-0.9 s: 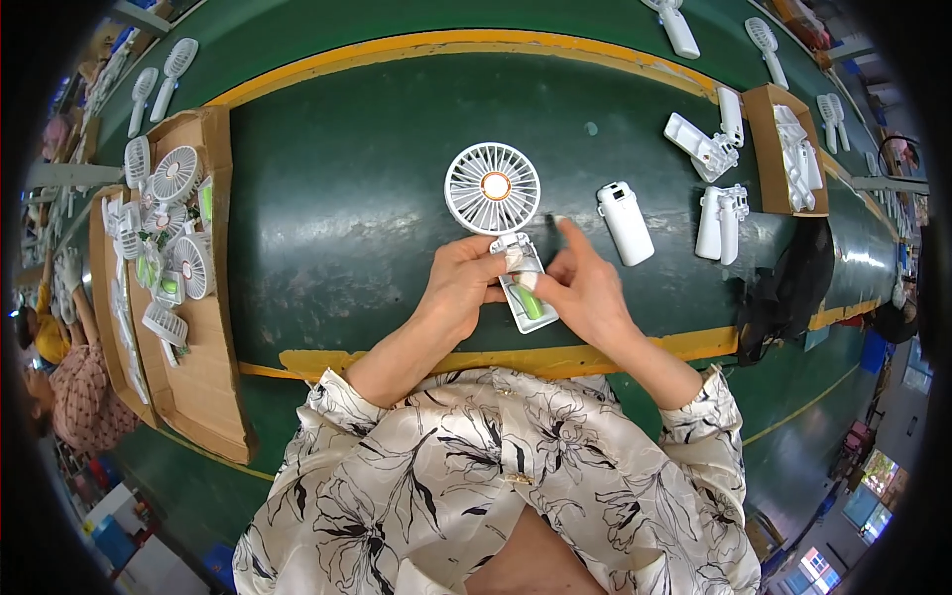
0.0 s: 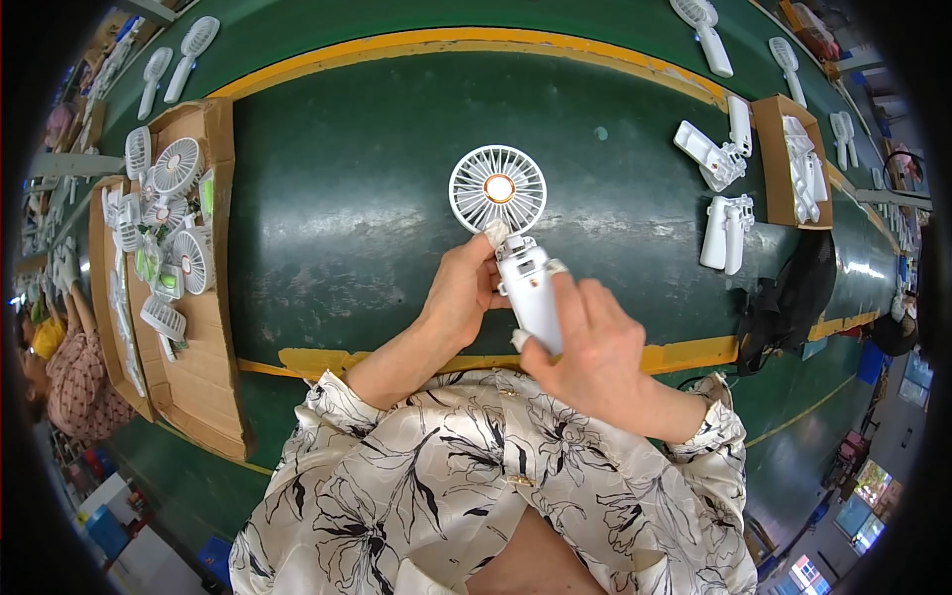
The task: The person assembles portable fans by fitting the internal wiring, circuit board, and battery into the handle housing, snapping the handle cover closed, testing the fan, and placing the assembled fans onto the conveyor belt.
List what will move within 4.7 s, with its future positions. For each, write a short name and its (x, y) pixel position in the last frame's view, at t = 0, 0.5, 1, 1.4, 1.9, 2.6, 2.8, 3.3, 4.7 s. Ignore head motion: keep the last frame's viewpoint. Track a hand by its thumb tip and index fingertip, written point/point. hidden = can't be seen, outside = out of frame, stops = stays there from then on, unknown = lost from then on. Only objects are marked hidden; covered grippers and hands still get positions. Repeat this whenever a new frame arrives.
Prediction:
white portable fan: (504, 222) (505, 220) (507, 221) (494, 210) (508, 221) (516, 218) (513, 213) (545, 24) outside
white handle cover: (534, 300) (523, 285) (525, 285) (527, 282) (540, 292) (546, 284) (544, 279) (574, 68) (707, 28)
left hand: (495, 227)/(521, 239) (492, 224)/(524, 238) (511, 238)/(528, 246) (507, 246)/(522, 227) (511, 258)/(524, 232) (533, 270)/(540, 234) (535, 265)/(539, 227) (505, 243)/(506, 208) (124, 215)/(133, 222)
right hand: (542, 335)/(564, 270) (533, 318)/(549, 262) (531, 307)/(548, 258) (528, 294)/(555, 257) (519, 301)/(529, 281) (524, 291)/(526, 269) (525, 288)/(524, 266) (570, 90)/(577, 74) (495, 227)/(486, 188)

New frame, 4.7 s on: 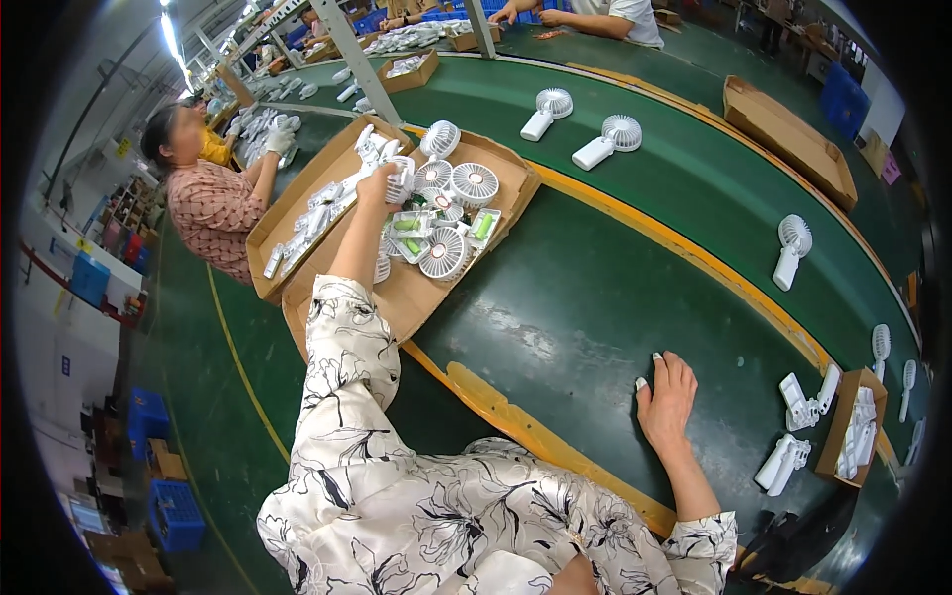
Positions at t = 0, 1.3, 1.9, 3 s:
round white fan head with orange ring: (397, 180) (737, 386) (744, 361) (690, 376)
handle housing with green battery and circuit board: hidden (654, 365) (635, 402) (638, 423)
left hand: (398, 168)/(392, 177) (644, 380)/(677, 358) (653, 388)/(654, 395) (659, 409)/(664, 402)
right hand: (649, 387)/(661, 359) (752, 396)/(764, 380) (767, 366)/(766, 353) (715, 360)/(711, 351)

